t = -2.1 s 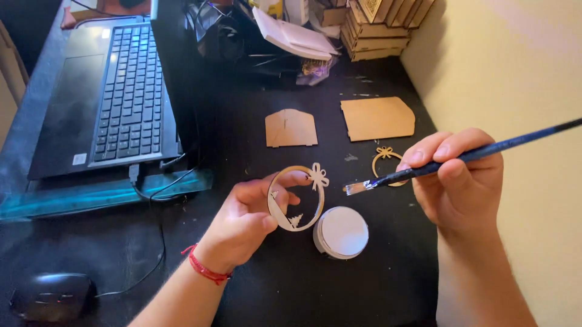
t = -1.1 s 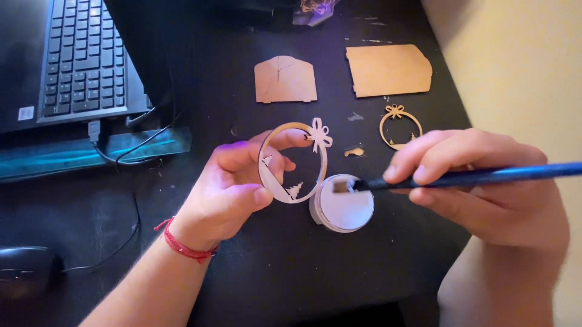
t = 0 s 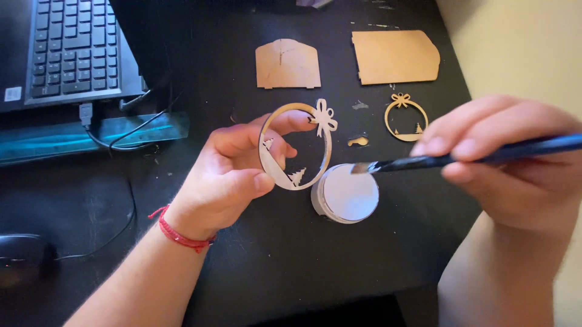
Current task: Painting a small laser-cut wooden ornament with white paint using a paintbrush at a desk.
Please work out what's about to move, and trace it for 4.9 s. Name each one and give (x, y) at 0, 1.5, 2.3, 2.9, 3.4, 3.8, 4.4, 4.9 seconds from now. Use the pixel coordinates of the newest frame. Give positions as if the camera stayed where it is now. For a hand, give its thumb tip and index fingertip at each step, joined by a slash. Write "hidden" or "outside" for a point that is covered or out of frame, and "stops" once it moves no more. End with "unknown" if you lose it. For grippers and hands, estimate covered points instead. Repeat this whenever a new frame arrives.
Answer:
white-painted wooden ring ornament with bow: (296, 146) (293, 144) (299, 145) (307, 148) (311, 151) (310, 152) (312, 154) (315, 156)
blue-handled paintbrush: (473, 155) (456, 157) (456, 156) (449, 166) (441, 179) (442, 181) (437, 182) (437, 184)
left hand: (273, 169)/(295, 161) (268, 170)/(290, 159) (281, 179)/(289, 171) (293, 183)/(306, 170) (296, 188)/(306, 173) (294, 189)/(306, 175) (297, 195)/(301, 184) (299, 198)/(302, 186)
right hand: (446, 170)/(460, 153) (440, 169)/(459, 160) (441, 169)/(464, 159) (422, 168)/(442, 168) (407, 181)/(420, 174) (412, 186)/(428, 176) (388, 186)/(398, 179) (400, 189)/(407, 182)

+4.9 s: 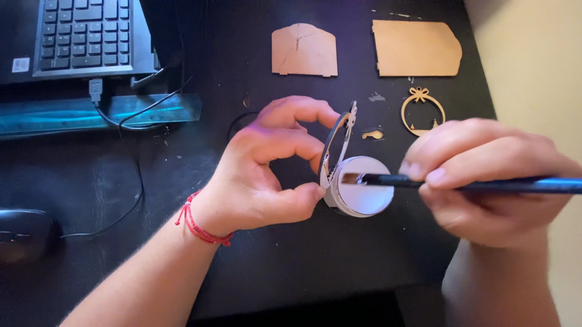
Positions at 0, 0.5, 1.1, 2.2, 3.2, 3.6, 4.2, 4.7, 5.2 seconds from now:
white-painted wooden ring ornament with bow: (336, 148) (337, 149) (338, 150) (336, 149) (335, 148) (334, 147) (322, 135) stops
blue-handled paintbrush: (466, 183) (464, 183) (467, 180) (469, 185) (464, 187) (465, 189) (470, 173) (475, 156) (480, 147)
left hand: (318, 190)/(321, 178) (318, 191)/(325, 180) (317, 193)/(319, 179) (319, 192)/(321, 178) (318, 189)/(322, 176) (319, 190)/(326, 177) (308, 167)/(313, 159) (305, 171)/(312, 160) (301, 167)/(307, 158)
right hand: (423, 187)/(432, 180) (424, 187)/(434, 178) (430, 181)/(443, 174) (431, 190)/(446, 179) (409, 186)/(420, 179) (429, 196)/(441, 183) (434, 174)/(449, 168) (443, 159)/(466, 154) (471, 147)/(496, 146)

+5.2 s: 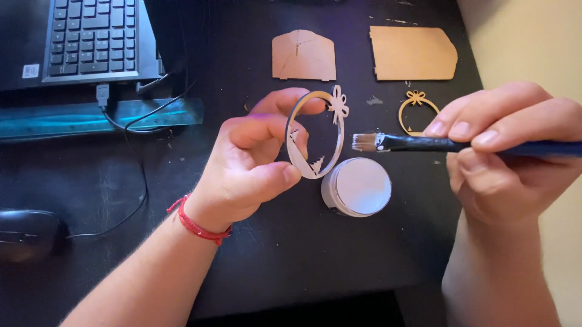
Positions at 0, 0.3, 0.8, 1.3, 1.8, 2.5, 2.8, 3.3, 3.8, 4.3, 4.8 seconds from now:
blue-handled paintbrush: (471, 146) (469, 140) (471, 142) (467, 141) (470, 129) (476, 113) (477, 112) (471, 147) (468, 149) (477, 137) (468, 148)
right hand: (463, 146)/(486, 145) (449, 136)/(470, 137) (465, 145)/(485, 137) (450, 147)/(464, 140) (462, 130)/(469, 117) (472, 101)/(463, 107) (466, 94)/(476, 105) (427, 164)/(439, 148) (398, 170)/(408, 169) (491, 137)/(516, 123) (451, 155)/(479, 141)

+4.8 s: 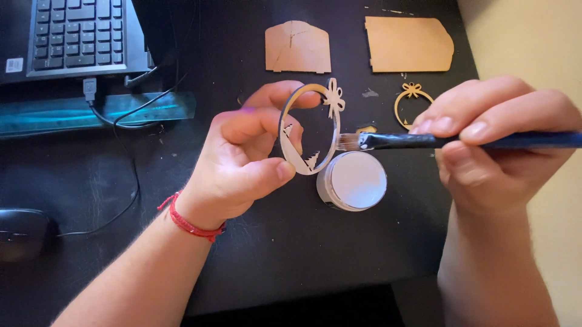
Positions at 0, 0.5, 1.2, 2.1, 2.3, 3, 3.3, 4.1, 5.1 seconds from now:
white-painted wooden ring ornament with bow: (310, 128) (308, 127) (310, 128) (313, 131) (316, 134) (307, 126) (305, 124) (325, 136) (333, 152)
blue-handled paintbrush: (464, 141) (461, 145) (457, 148) (461, 157) (453, 167) (462, 154) (463, 139) (454, 159) (467, 152)
left hand: (294, 161)/(299, 154) (292, 158)/(301, 152) (293, 165)/(297, 155) (298, 165)/(302, 155) (301, 171)/(309, 156) (289, 161)/(295, 150) (287, 159)/(295, 148) (310, 176)/(316, 160) (322, 178)/(326, 169)
right hand: (446, 148)/(474, 134) (442, 148)/(470, 137) (430, 147)/(454, 140) (439, 156)/(467, 147) (403, 159)/(421, 155) (442, 161)/(469, 145) (457, 145)/(482, 134) (450, 169)/(460, 152) (430, 156)/(441, 140)

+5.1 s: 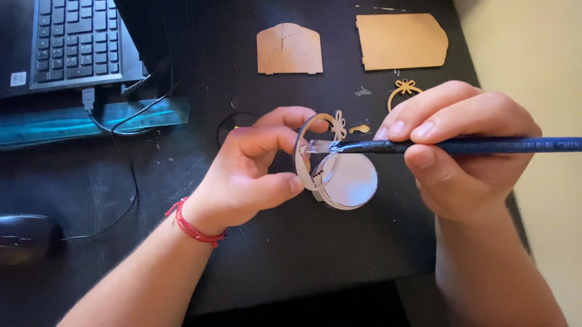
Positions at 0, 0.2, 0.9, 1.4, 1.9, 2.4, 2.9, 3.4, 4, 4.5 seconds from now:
white-painted wooden ring ornament with bow: (318, 151) (312, 144) (304, 141) (298, 133) (300, 134) (300, 133) (296, 129) (298, 132) (316, 150) (316, 151)
blue-handled paintbrush: (447, 146) (465, 131) (482, 101) (455, 156) (443, 159) (440, 158) (442, 156) (448, 158) (423, 179) (423, 180)
left hand: (306, 177)/(314, 168) (294, 167)/(303, 163) (283, 167)/(288, 161) (276, 162)/(286, 152) (280, 159)/(288, 154) (275, 163)/(285, 154) (278, 161)/(282, 151) (278, 163)/(286, 154) (295, 177)/(306, 164) (296, 178)/(310, 166)
right hand: (411, 152)/(422, 135) (495, 133)/(493, 113) (545, 115)/(521, 81) (394, 168)/(405, 157) (371, 178)/(378, 169) (367, 180)/(375, 173) (365, 183)/(370, 172) (407, 173)/(418, 156) (414, 191)/(455, 187) (397, 178)/(429, 179)

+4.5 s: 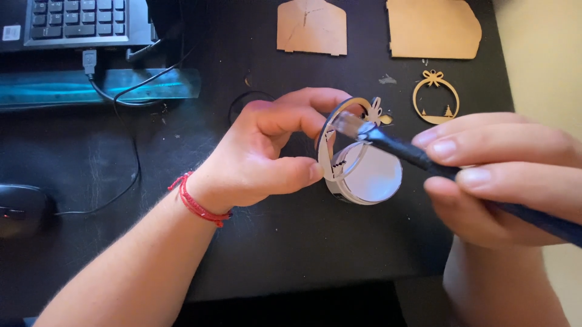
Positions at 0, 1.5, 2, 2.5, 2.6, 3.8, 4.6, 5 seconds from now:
white-painted wooden ring ornament with bow: (346, 139) (345, 140) (340, 147) (345, 157) (345, 157) (343, 169) (349, 177) (353, 183)
blue-handled paintbrush: (464, 180) (498, 130) (485, 141) (478, 150) (476, 150) (494, 117) (489, 114) (495, 115)
left hand: (321, 167)/(336, 154) (311, 164)/(321, 156) (301, 159)/(322, 157) (308, 170)/(318, 170) (308, 169)/(327, 166) (301, 172)/(320, 172) (312, 181)/(363, 166) (315, 182)/(352, 186)
right hand: (432, 176)/(472, 179) (535, 148)/(567, 139) (493, 151)/(525, 142) (496, 162)/(524, 146) (476, 161)/(507, 145) (559, 110)/(532, 96) (545, 112)/(532, 89) (538, 102)/(534, 79)

